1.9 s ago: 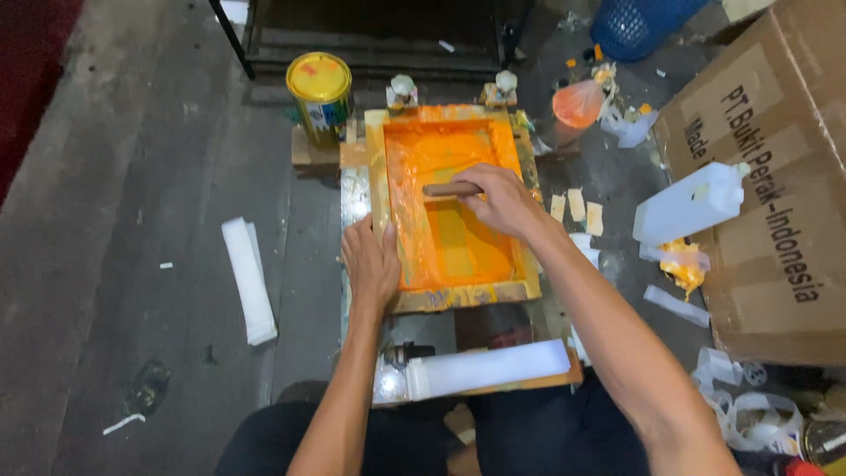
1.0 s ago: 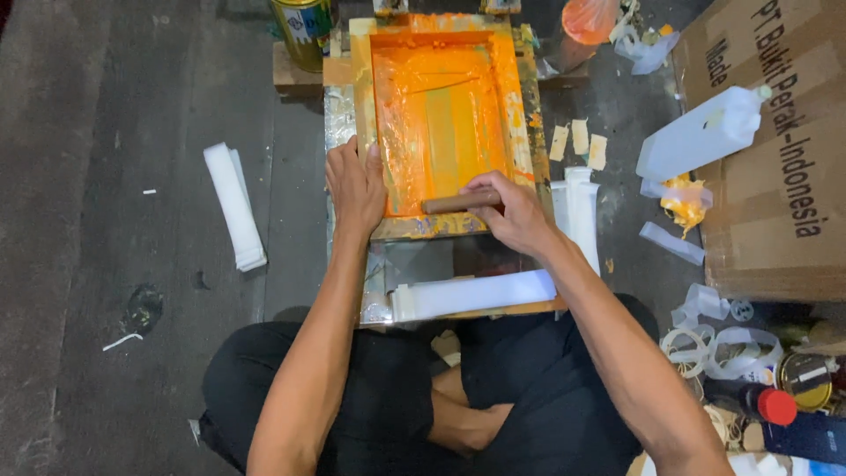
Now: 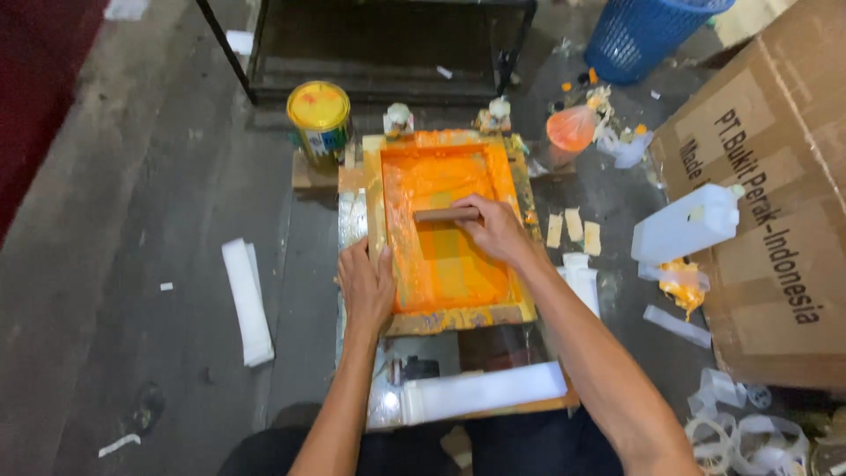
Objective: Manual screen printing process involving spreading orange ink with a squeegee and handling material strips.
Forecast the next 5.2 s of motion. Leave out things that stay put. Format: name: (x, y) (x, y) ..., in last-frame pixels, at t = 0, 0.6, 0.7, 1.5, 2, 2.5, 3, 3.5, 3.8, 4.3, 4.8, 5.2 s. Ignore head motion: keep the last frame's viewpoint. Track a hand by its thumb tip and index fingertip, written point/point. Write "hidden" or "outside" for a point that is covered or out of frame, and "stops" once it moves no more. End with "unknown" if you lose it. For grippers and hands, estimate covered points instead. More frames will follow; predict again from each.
wooden squeegee: (447, 216) (461, 288) (461, 286) (452, 193) (460, 258) (466, 286) (466, 210) (449, 199) (461, 248) (467, 283) (471, 281) (452, 195)
left hand: (386, 246)/(372, 240) (380, 238)/(366, 228) (380, 238)/(365, 228) (377, 237)/(368, 226) (381, 239)/(370, 229) (383, 243)/(368, 230) (386, 238)/(369, 225) (382, 232)/(367, 218) (383, 237)/(368, 221) stops
right hand: (461, 225)/(454, 210) (477, 297)/(471, 283) (478, 298)/(472, 282) (466, 200)/(459, 182) (476, 263)/(471, 250) (485, 295)/(476, 281) (481, 221)/(468, 202) (464, 206)/(453, 192) (478, 250)/(468, 240) (483, 285)/(473, 274) (490, 288)/(476, 279) (471, 201)/(455, 187)

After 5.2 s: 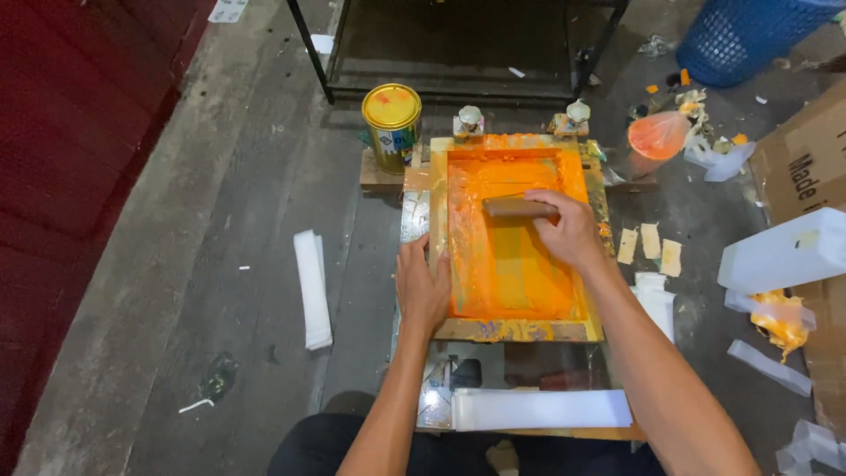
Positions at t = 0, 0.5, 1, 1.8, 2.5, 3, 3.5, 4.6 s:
wooden squeegee: (520, 209) (521, 254) (527, 288) (509, 210) (521, 299) (525, 216) (514, 231) (530, 229)
wooden screen frame with orange ink: (513, 235) (508, 221) (505, 219) (507, 239) (504, 228) (511, 236) (506, 231) (512, 237)
right hand: (539, 216)/(524, 201) (542, 260)/(528, 246) (549, 289)/(532, 283) (530, 217)/(515, 204) (539, 302)/(526, 294) (543, 230)/(531, 211) (534, 237)/(520, 223) (551, 243)/(537, 226)

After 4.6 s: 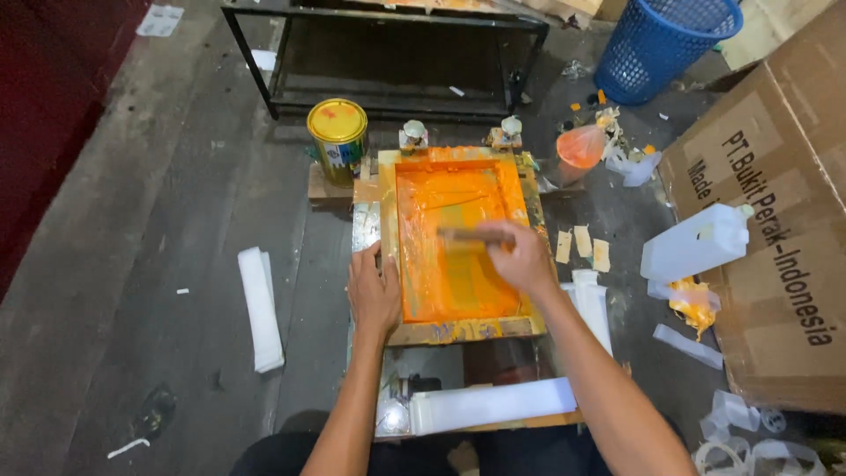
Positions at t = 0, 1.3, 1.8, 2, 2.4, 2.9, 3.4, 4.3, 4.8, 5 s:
wooden squeegee: (475, 235) (475, 302) (459, 209) (459, 217) (470, 279) (474, 293) (459, 208) (473, 290) (462, 210) (460, 209)
wooden screen frame with orange ink: (459, 243) (452, 231) (454, 243) (451, 238) (450, 224) (450, 223) (454, 239) (450, 221) (454, 237) (454, 236)
left hand: (387, 257)/(381, 244) (383, 254)/(375, 239) (386, 258)/(379, 244) (386, 255)/(377, 241) (385, 245)/(376, 230) (384, 246)/(375, 233) (387, 253)/(380, 240) (383, 241)/(376, 225) (386, 253)/(379, 239) (385, 253)/(379, 238)
right hand: (495, 248)/(481, 232) (496, 309)/(484, 300) (477, 216)/(465, 201) (477, 225)/(465, 211) (489, 283)/(478, 273) (492, 297)/(482, 289) (477, 215)/(465, 202) (491, 296)/(480, 287) (479, 218)/(467, 203) (478, 218)/(466, 204)

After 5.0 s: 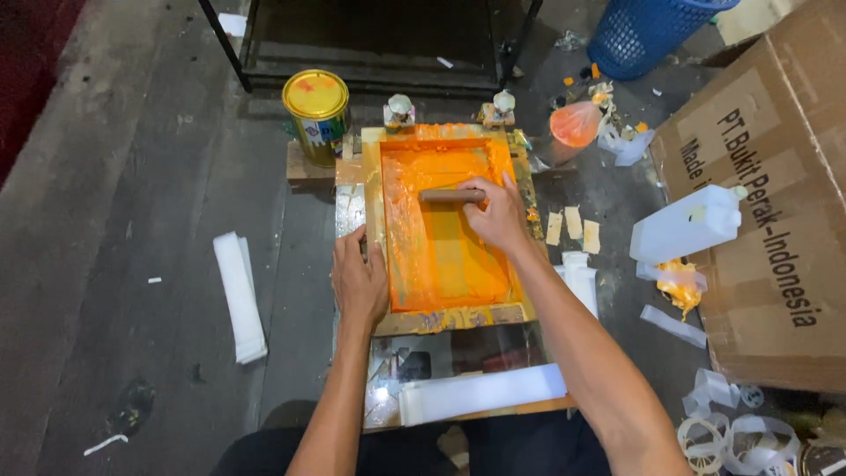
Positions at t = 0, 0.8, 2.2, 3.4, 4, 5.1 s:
wooden squeegee: (452, 197) (463, 281) (462, 277) (451, 250) (458, 279) (521, 245)
wooden screen frame with orange ink: (446, 226) (439, 208) stops
left hand: (373, 244)/(367, 228) (369, 230)/(362, 213) (367, 228)/(360, 211) (366, 225)/(359, 209) (367, 224)/(360, 207) (395, 288)/(367, 271)
right hand: (471, 206)/(459, 191) (483, 282)/(469, 274) (483, 280)/(470, 269) (475, 255)/(460, 241) (480, 283)/(467, 273) (505, 261)/(533, 252)

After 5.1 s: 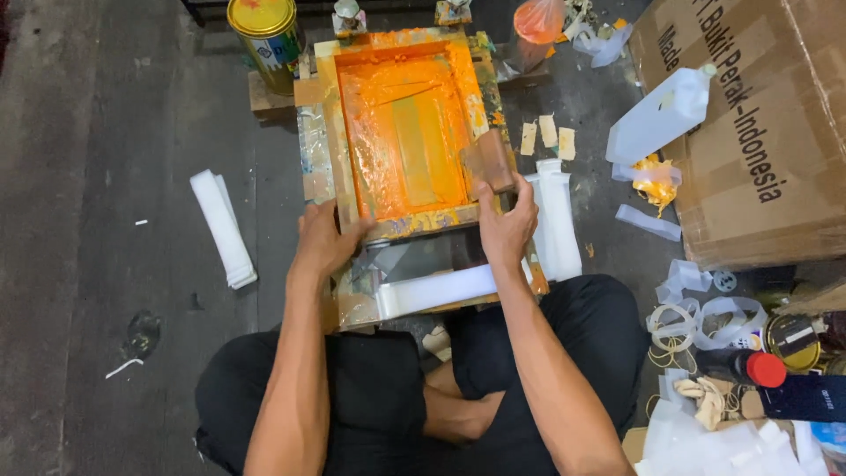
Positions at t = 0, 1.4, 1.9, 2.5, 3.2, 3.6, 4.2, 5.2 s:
wooden screen frame with orange ink: (407, 134) (409, 104) (412, 105) (410, 109) (409, 129) (413, 136) (423, 137) (423, 137)
translucent white strip: hidden (419, 212) (422, 212) (416, 221) (504, 251) (495, 213) (349, 218) (234, 214)
left hand: (373, 222)/(346, 209) (355, 179)/(307, 136) (357, 180)/(309, 137) (359, 184)/(313, 141) (367, 237)/(343, 203) (377, 245)/(341, 207) (365, 263)/(384, 285) (202, 261)/(209, 256)
right hand: (480, 185)/(508, 174) (412, 260)/(414, 234) (414, 256)/(413, 225) (431, 258)/(429, 251) (543, 248)/(565, 237) (514, 225)/(525, 226) (386, 261)/(383, 233) (241, 215)/(243, 211)

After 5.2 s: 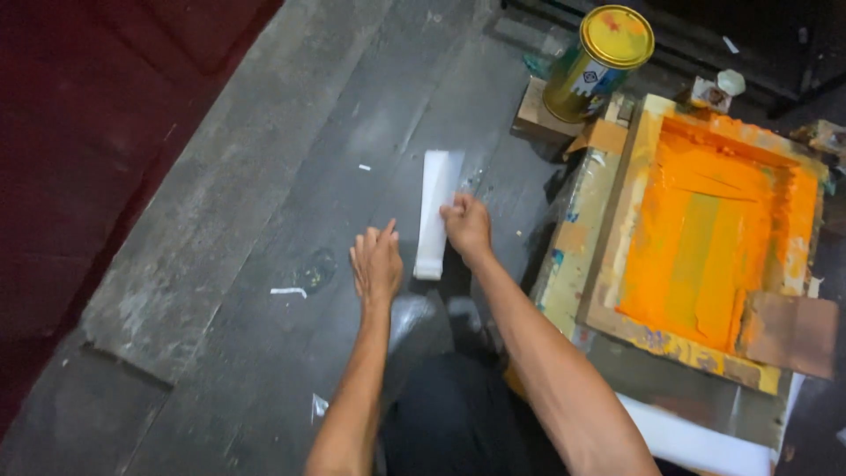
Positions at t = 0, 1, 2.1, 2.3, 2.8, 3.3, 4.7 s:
translucent white strip: hidden hidden outside (713, 469) (791, 465) outside outside
left hand: (395, 234)/(397, 229) (422, 192)/(428, 178) outside/(715, 460) outside/(679, 455) (744, 467)/(737, 472) (720, 453)/(726, 453) (726, 430)/(746, 440)
right hand: (445, 208)/(447, 204) (474, 215)/(478, 207) (778, 474)/(782, 465) (763, 463)/(769, 454) outside outside outside

